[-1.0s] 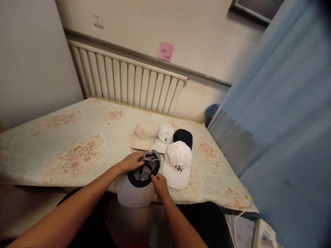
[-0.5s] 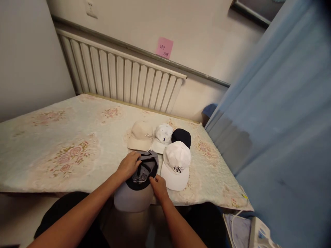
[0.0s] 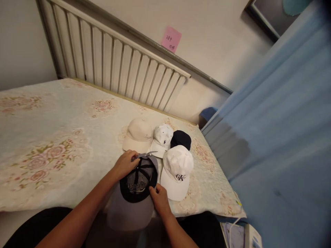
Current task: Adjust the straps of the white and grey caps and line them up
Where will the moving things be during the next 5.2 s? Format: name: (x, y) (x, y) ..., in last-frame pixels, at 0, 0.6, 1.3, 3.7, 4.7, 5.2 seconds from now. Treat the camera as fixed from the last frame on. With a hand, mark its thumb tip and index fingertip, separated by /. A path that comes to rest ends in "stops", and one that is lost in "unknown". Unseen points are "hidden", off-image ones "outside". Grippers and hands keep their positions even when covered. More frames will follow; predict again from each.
left hand: (139, 159)/(138, 159) (137, 160)/(139, 160) (137, 174)/(140, 160) (124, 171)/(131, 163) (125, 168)/(125, 166) (124, 167)/(126, 165)

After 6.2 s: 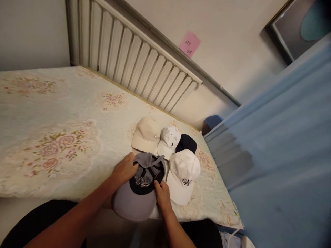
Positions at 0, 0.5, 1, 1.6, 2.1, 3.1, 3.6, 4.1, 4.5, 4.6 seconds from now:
left hand: (135, 163)/(135, 161) (132, 163)/(134, 160) (137, 162)/(140, 161) (136, 157)/(140, 154) (139, 155)/(140, 155) (141, 155)/(147, 144) (144, 154)/(148, 154) (145, 154)/(152, 152) (150, 156)/(152, 158) (153, 160)/(153, 158)
right hand: (156, 180)/(153, 183) (156, 179)/(154, 180) (162, 168)/(164, 160) (163, 156)/(160, 152) (158, 155)/(156, 154) (154, 159)/(152, 158) (150, 163)/(148, 162) (158, 161)/(154, 158) (159, 159)/(158, 161) (158, 160)/(156, 161)

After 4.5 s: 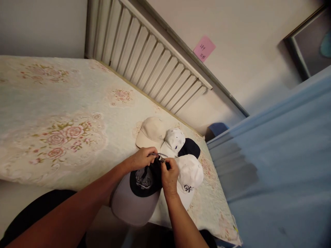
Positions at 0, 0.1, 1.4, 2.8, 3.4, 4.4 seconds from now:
left hand: (155, 157)/(157, 159) (158, 161)/(158, 160) (155, 159)/(157, 156) (156, 166)/(160, 159) (153, 174)/(158, 170) (155, 176)/(158, 171)
right hand: (165, 161)/(163, 163) (163, 162)/(161, 163) (157, 161)/(156, 157) (161, 164)/(161, 160) (163, 167)/(164, 162) (163, 167)/(165, 162)

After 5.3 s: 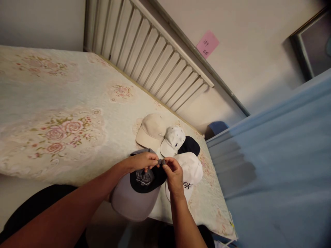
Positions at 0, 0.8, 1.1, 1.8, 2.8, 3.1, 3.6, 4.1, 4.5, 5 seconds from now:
left hand: (159, 163)/(158, 167) (157, 168)/(153, 169) (156, 168)/(155, 168) (156, 167)/(158, 163) (156, 167)/(158, 164) (155, 167)/(158, 164) (154, 166)/(156, 163) stops
right hand: (163, 165)/(165, 160) (159, 169)/(160, 163) (158, 170)/(159, 163) (160, 168)/(161, 160) (169, 166)/(172, 168) (170, 166)/(172, 168) (170, 166)/(172, 168) (171, 170)/(171, 170) (156, 172)/(153, 173) (157, 171)/(158, 168)

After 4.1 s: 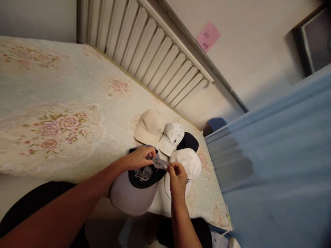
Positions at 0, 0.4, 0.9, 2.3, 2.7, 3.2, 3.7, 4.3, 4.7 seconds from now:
left hand: (152, 161)/(153, 158) (152, 163)/(154, 159) (151, 162)/(155, 159) (148, 154)/(148, 154) stops
right hand: (170, 166)/(169, 165) (154, 168)/(151, 169) (155, 167)/(156, 164) (170, 161)/(167, 159) (169, 162)/(168, 159) (167, 162)/(168, 160) (167, 163)/(168, 160) (167, 163)/(168, 159) (166, 163)/(168, 157)

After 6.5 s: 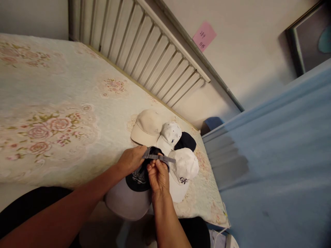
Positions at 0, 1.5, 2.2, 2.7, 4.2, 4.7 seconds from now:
left hand: (145, 155)/(144, 156) (144, 156)/(144, 156) (143, 155)/(144, 155) (143, 155)/(144, 155) (136, 151)/(137, 149) (149, 160)/(150, 163)
right hand: (156, 160)/(159, 155) (158, 160)/(160, 156) (160, 161)/(161, 156) (161, 161)/(163, 157) (165, 161)/(165, 159) (164, 162)/(164, 159)

